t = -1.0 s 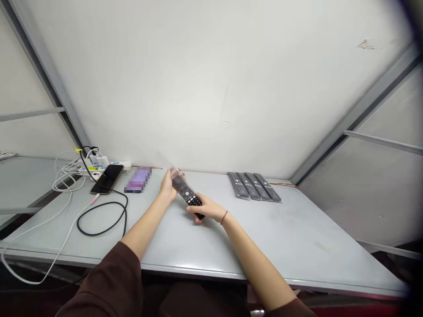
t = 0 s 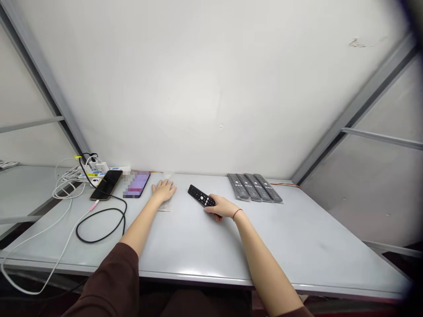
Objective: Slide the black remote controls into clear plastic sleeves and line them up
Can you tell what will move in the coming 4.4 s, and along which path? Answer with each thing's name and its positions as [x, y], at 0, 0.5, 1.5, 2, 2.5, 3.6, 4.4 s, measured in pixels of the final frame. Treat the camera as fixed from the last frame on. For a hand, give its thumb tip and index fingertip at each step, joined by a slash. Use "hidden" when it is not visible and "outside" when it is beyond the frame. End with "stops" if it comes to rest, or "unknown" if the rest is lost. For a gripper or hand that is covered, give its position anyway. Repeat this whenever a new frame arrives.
black remote control: [204, 200] [204, 201] [190, 195] [182, 199] [190, 187] [186, 183] [193, 200]
black battery cover: hidden hidden hidden hidden [196, 202] [207, 197] [207, 198]
left hand: [176, 186]/[174, 182] [178, 181]/[178, 177] [176, 174]/[189, 174] [171, 175]/[179, 175] [190, 178]/[194, 180] [188, 181]/[187, 178] [191, 203]/[194, 204]
right hand: [206, 211]/[208, 205] [206, 211]/[208, 205] [195, 190]/[186, 198] [183, 203]/[182, 209] [194, 188]/[193, 198] [202, 196]/[204, 194] [207, 194]/[210, 191]

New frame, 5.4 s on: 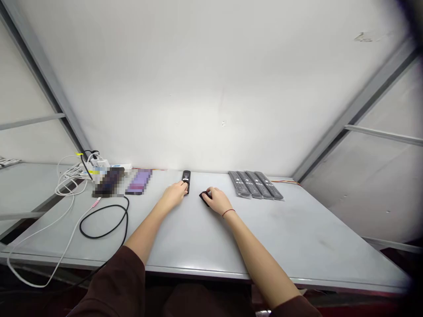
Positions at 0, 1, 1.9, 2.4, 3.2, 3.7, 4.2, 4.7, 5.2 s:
black remote control: [239, 184] [239, 184] [239, 184] [239, 184] [239, 184] [237, 181] [219, 188] [194, 179] [184, 182]
clear plastic sleeve: [239, 184] [239, 184] [239, 184] [239, 184] [239, 184] [237, 181] [219, 189] [195, 186] [183, 176]
black battery cover: [206, 195] [206, 196] [203, 200] [183, 204] [180, 200] stops
left hand: [187, 192]/[188, 193] [182, 190]/[184, 192] [179, 184]/[180, 180] [173, 185]/[177, 181] [173, 185]/[177, 181] [176, 180]/[179, 175] [190, 187]/[196, 184] [189, 177]/[200, 180] [173, 168]/[190, 171]
right hand: [204, 194]/[206, 193] [204, 194]/[206, 194] [199, 196]/[201, 195] [182, 211]/[182, 199] [204, 190]/[203, 181] [234, 189]/[235, 187] [215, 189]/[219, 187] [191, 197]/[193, 188] [184, 208]/[184, 205]

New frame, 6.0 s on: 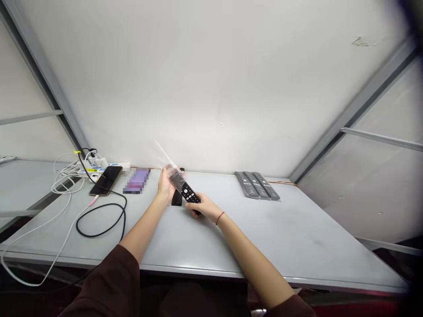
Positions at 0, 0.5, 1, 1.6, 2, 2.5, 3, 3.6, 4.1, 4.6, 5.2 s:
black remote control: [185, 191] [197, 189] [197, 189] [196, 190] [194, 189] [183, 189] [185, 186] [189, 183] [189, 183] [183, 180] [191, 188]
clear plastic sleeve: [171, 168] [163, 186] stops
black battery cover: hidden hidden hidden hidden hidden hidden [188, 200] [192, 198] [193, 198] [203, 200] [209, 201]
left hand: [164, 167]/[172, 164] [162, 177]/[162, 175] unknown
right hand: [186, 205]/[190, 202] [193, 197]/[197, 197] [192, 199]/[195, 197] [192, 197]/[195, 197] [199, 186]/[191, 193] [188, 195]/[182, 201] [184, 201]/[187, 195] [189, 189]/[187, 196] [190, 191]/[187, 196] [199, 195]/[197, 198] [202, 200]/[205, 202]

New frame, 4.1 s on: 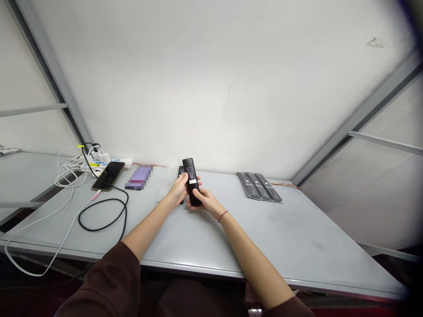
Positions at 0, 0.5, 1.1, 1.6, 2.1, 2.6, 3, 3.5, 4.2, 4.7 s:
black remote control: [192, 181] [185, 178] [194, 186] [200, 202] [199, 206] [198, 205] [198, 203] [198, 201] [195, 184] [192, 178]
black battery cover: [195, 196] [205, 198] [210, 200] [211, 198] [211, 197] [211, 198] [211, 197] [211, 198] [210, 198] [207, 200]
left hand: [187, 173]/[193, 173] [180, 170]/[189, 170] [190, 176]/[197, 180] [203, 196]/[200, 186] [201, 203]/[200, 203] [194, 225]/[192, 216] [197, 225]/[193, 215] [199, 220]/[195, 214] [195, 196]/[193, 196] [193, 189]/[192, 188]
right hand: [192, 190]/[189, 195] [201, 194]/[199, 197] [204, 199]/[207, 201] [207, 196]/[212, 200] [207, 195]/[212, 199] [208, 195]/[211, 195] [207, 196]/[211, 196] [207, 196]/[210, 195] [207, 197]/[209, 195] [204, 201]/[202, 195]

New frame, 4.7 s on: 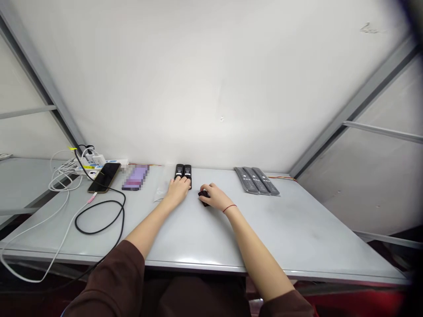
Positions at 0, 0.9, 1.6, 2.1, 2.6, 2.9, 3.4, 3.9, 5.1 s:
black remote control: [245, 180] [245, 180] [242, 176] [241, 179] [209, 176] [189, 178] [178, 172] [180, 181] [205, 183]
clear plastic sleeve: [245, 180] [245, 180] [242, 176] [241, 179] [208, 179] [190, 185] [179, 177] [179, 175] [160, 182]
black battery cover: [204, 197] [186, 196] stops
left hand: [190, 186]/[189, 186] [179, 202]/[180, 190] [185, 193]/[184, 183] [190, 187]/[191, 186] [197, 182]/[198, 183] [184, 172]/[193, 175] [170, 166]/[185, 165] [169, 164]/[184, 164] [150, 166]/[151, 166]
right hand: [202, 198]/[200, 192] [189, 203]/[186, 195] [231, 181]/[238, 175] [235, 185]/[243, 182] [205, 177]/[206, 183] [185, 195]/[186, 186] [180, 204]/[179, 203] [180, 205]/[178, 204] [199, 191]/[204, 188]

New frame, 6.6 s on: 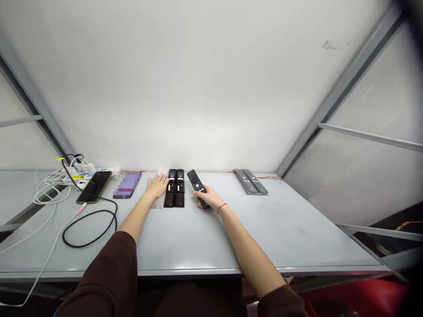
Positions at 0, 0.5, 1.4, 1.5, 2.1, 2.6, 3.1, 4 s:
black remote control: [198, 188] [195, 189] [186, 182] [185, 181] [188, 179] [193, 189] [199, 208] [190, 186]
black battery cover: hidden hidden [191, 196] [190, 195] [193, 193] [210, 191] stops
left hand: [168, 179]/[167, 176] [185, 174]/[189, 177] [184, 175]/[189, 181] [186, 176]/[189, 181] [190, 179]/[193, 180] [197, 186]/[196, 192] [205, 204]/[202, 197] [195, 197]/[194, 196]
right hand: [194, 193]/[198, 192] [195, 182]/[191, 191] [186, 191]/[189, 188] [187, 188]/[187, 190] [189, 185]/[187, 187] [205, 192]/[204, 187] [209, 190]/[209, 191] [206, 191]/[207, 190]

